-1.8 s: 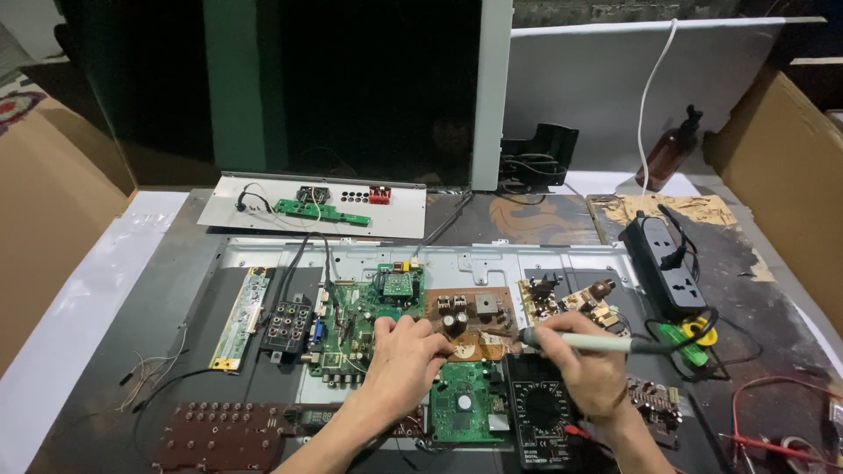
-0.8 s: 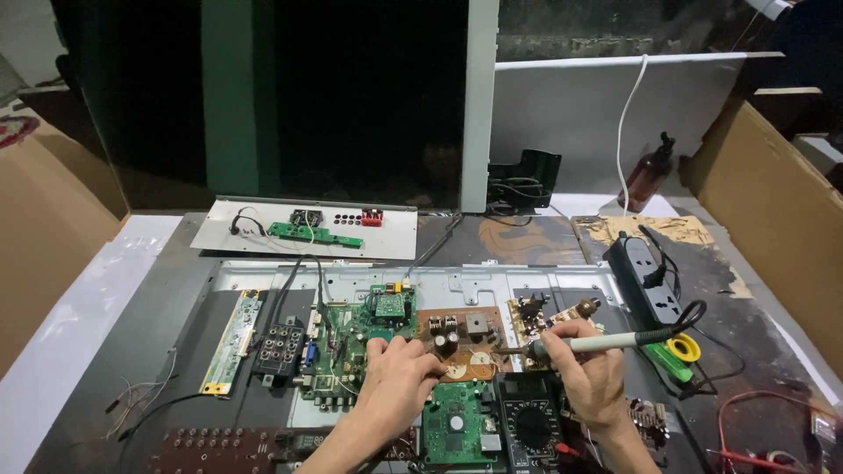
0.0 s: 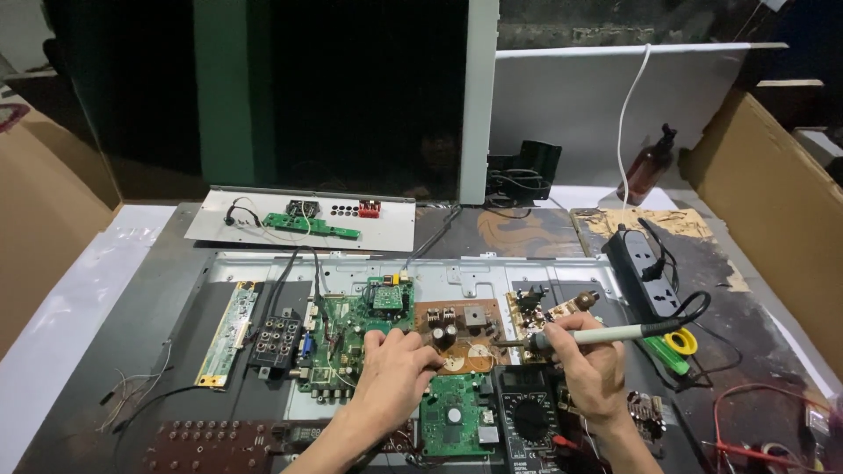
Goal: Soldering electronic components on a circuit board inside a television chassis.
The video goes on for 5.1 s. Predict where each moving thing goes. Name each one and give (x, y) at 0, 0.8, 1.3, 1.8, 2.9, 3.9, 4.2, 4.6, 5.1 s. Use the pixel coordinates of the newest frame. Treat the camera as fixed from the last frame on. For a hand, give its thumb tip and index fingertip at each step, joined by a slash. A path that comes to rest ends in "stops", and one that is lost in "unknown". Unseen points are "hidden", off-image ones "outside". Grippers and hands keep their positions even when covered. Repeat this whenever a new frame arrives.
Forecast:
right hand: (551, 327)/(548, 339) (550, 328)/(546, 339) (551, 329)/(548, 343) (552, 330)/(547, 341) (552, 327)/(549, 340) (550, 329)/(547, 341) (542, 334)/(543, 340) stops

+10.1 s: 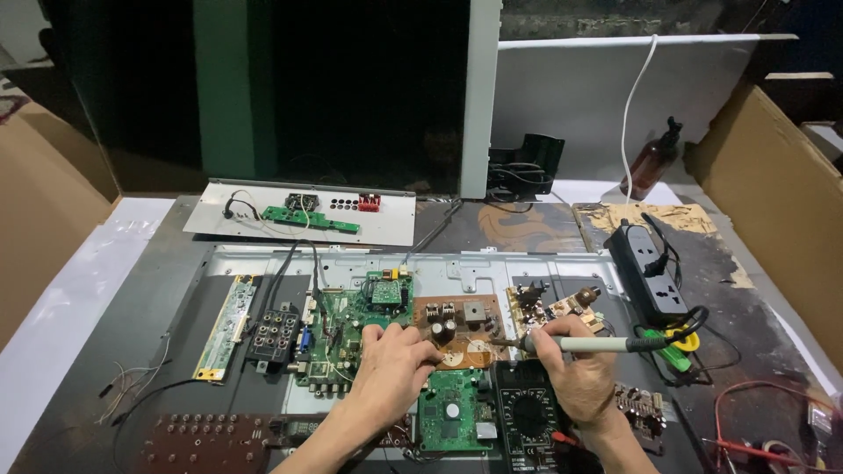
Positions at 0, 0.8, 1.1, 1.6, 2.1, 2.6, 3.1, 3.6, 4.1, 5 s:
soldering iron with pale grey handle: (570, 344) (579, 338) (579, 338) (577, 340) (575, 339) (579, 336) (559, 345) (544, 347) stops
right hand: (534, 332)/(537, 344) (546, 327)/(548, 337) (547, 326)/(549, 336) (546, 330)/(547, 339) (543, 330)/(545, 339) (548, 327)/(545, 338) (524, 342)/(518, 344) (511, 348)/(506, 344) stops

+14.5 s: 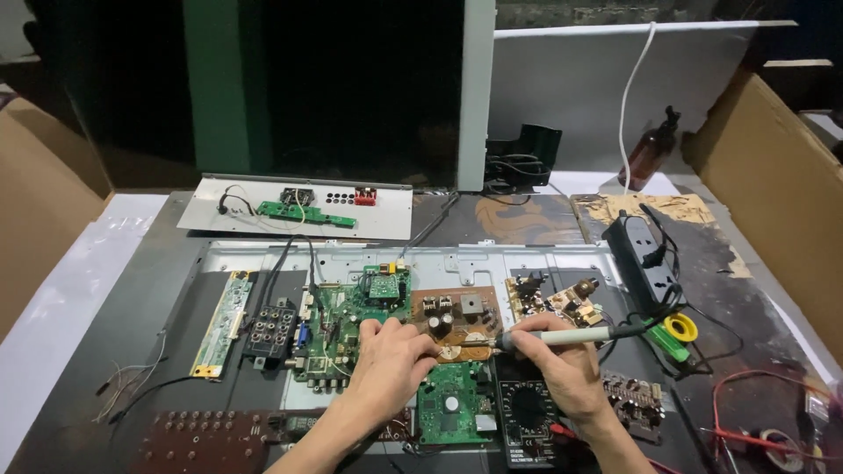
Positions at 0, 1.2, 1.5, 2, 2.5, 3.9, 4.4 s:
soldering iron with pale grey handle: (551, 337) (542, 346) (541, 347) (546, 339) (537, 357) (540, 345) (543, 342)
right hand: (516, 337)/(510, 338) (508, 347)/(504, 347) (505, 349)/(503, 346) (511, 340)/(506, 339) (497, 355)/(497, 353) (506, 346)/(502, 340) (511, 342)/(504, 336)

